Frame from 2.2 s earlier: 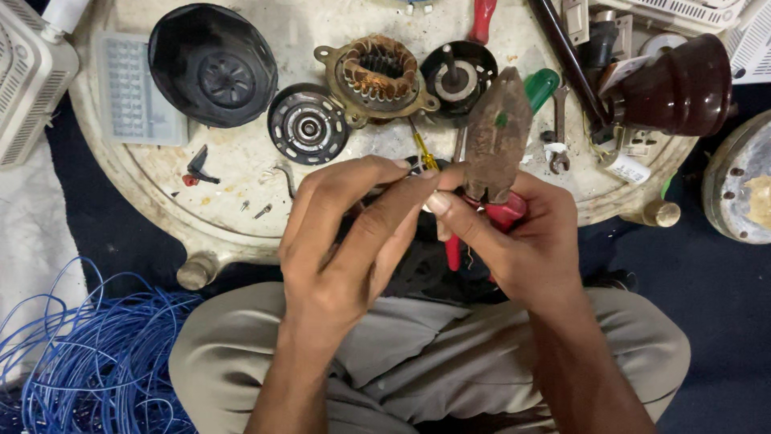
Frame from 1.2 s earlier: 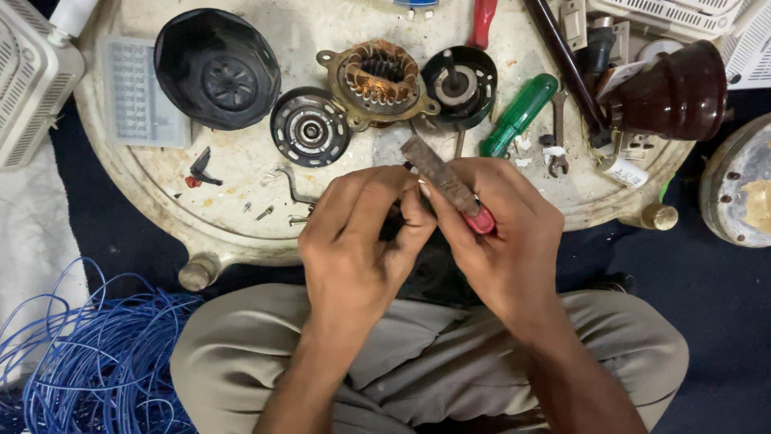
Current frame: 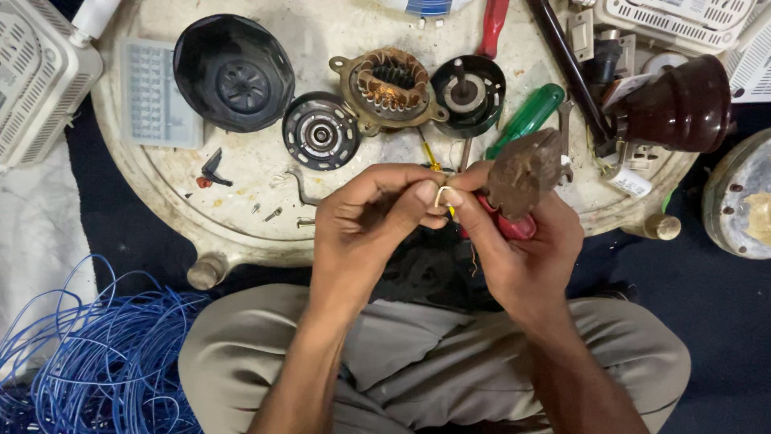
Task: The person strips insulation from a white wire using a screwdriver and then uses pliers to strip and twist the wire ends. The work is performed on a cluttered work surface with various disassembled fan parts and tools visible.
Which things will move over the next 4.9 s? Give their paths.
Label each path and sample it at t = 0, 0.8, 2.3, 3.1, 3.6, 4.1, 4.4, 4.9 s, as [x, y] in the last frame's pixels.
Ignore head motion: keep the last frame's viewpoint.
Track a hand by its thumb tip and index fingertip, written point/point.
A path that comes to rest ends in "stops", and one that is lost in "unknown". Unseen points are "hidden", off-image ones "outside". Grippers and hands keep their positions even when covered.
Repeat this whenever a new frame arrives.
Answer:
red-handled pliers: [520, 184] [500, 176] [546, 229] [492, 193] stops
small yellow screwdriver: [434, 164] [434, 164] [434, 164] [445, 181] [442, 188] [439, 189] [433, 195] [433, 194]
white capacitor with white wires: [442, 197] [433, 194] [395, 233] [388, 237] [401, 240] [396, 232] [392, 229] [389, 233]
left hand: [423, 191]/[432, 178] [419, 187]/[421, 170] [381, 171]/[379, 163] [382, 163]/[388, 145] [396, 166]/[413, 139] [400, 169]/[412, 139] [398, 174]/[397, 150] [399, 174]/[397, 150]
right hand: [457, 197]/[464, 188] [451, 192]/[455, 180] [452, 193]/[455, 167] [457, 186]/[443, 179] [447, 211]/[428, 164] [443, 214]/[427, 165] [434, 218]/[421, 170] [436, 215]/[422, 169]

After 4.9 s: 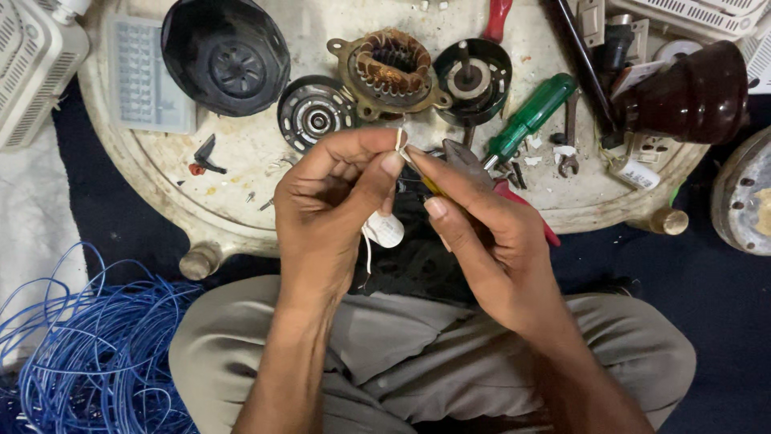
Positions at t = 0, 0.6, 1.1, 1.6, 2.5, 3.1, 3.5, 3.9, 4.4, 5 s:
small yellow screwdriver: [431, 186] [433, 186] [429, 183] [441, 184] [434, 194] [434, 193] [429, 194] [425, 193] [456, 172] [441, 198]
white capacitor with white wires: [384, 228] [376, 227] [380, 234] [391, 238] [381, 233] [377, 232] [375, 233] [349, 222] [398, 233] [386, 231]
left hand: [395, 164]/[393, 139] [399, 166]/[395, 143] [400, 162]/[400, 144] [407, 171]/[404, 150] [395, 179]/[392, 158] [400, 176]/[394, 164] [393, 178]/[388, 163] [386, 176]/[387, 166] [407, 166]/[406, 144] [386, 171]/[398, 152]
right hand: [433, 209]/[419, 159] [436, 209]/[424, 158] [432, 200]/[427, 156] [437, 203]/[431, 159] [433, 216]/[428, 163] [431, 205]/[433, 162] [426, 210]/[427, 165] [424, 210]/[421, 163] [462, 188]/[437, 152] [453, 212]/[433, 160]

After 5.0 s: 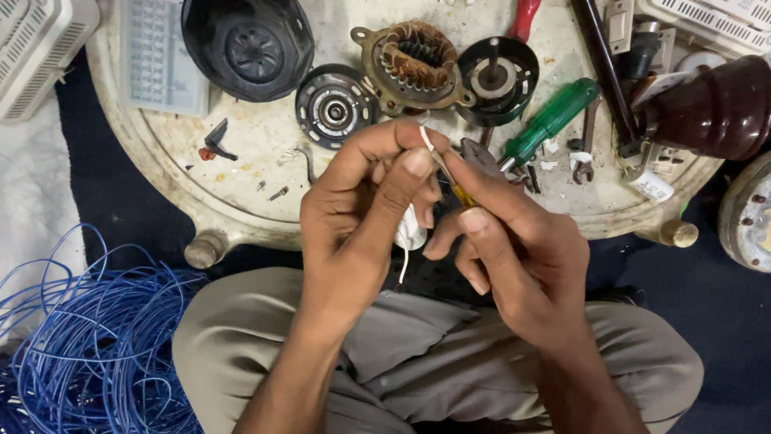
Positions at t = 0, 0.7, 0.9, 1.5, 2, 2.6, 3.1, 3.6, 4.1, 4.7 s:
small yellow screwdriver: [464, 198] [510, 163] [482, 180] [472, 199] [464, 194] [466, 191] [477, 198] [470, 192] [480, 199] [481, 181]
white capacitor with white wires: [410, 230] [418, 230] [404, 228] [396, 235] [378, 218] [405, 234] [385, 216] stops
left hand: [414, 168]/[426, 148] [466, 194]/[472, 178] [435, 173]/[436, 151] [420, 166]/[426, 150] [424, 170]/[417, 160] [425, 174]/[425, 156] [431, 170]/[431, 156] [430, 175]/[424, 155] [434, 178]/[423, 161] [438, 173]/[428, 159]
right hand: [476, 213]/[459, 159] [526, 174]/[507, 175] [496, 187]/[470, 171] [493, 207]/[464, 165] [483, 202]/[459, 170] [486, 204]/[462, 173] [497, 204]/[469, 164] [486, 203]/[470, 169] [492, 199]/[461, 167] [488, 194]/[477, 155]

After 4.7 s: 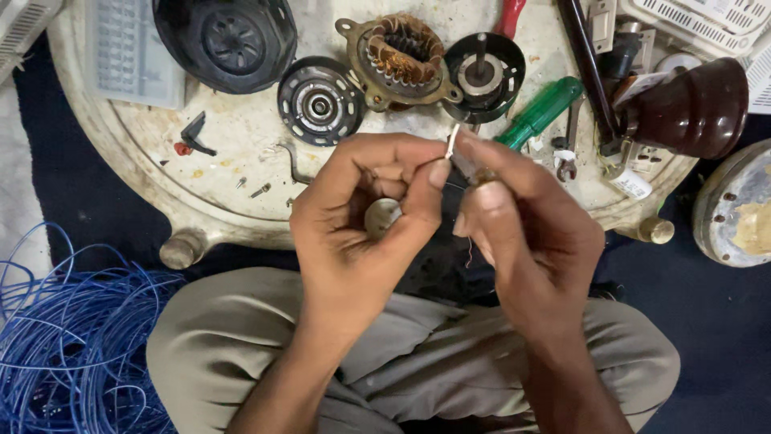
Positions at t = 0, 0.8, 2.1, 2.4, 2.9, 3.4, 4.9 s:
small yellow screwdriver: [483, 180] [477, 193] [475, 195] [477, 200] stops
left hand: [442, 171]/[432, 156] [438, 178]/[426, 159] [432, 178]/[426, 158] [436, 182]/[430, 164] [428, 182]/[427, 162] [436, 169]/[442, 156] [445, 183]/[448, 166]
right hand: [490, 193]/[480, 153] [485, 207]/[470, 158] [491, 206]/[464, 164] [496, 206]/[466, 170] [492, 212]/[467, 166] [502, 208]/[472, 163] [501, 195]/[480, 186]

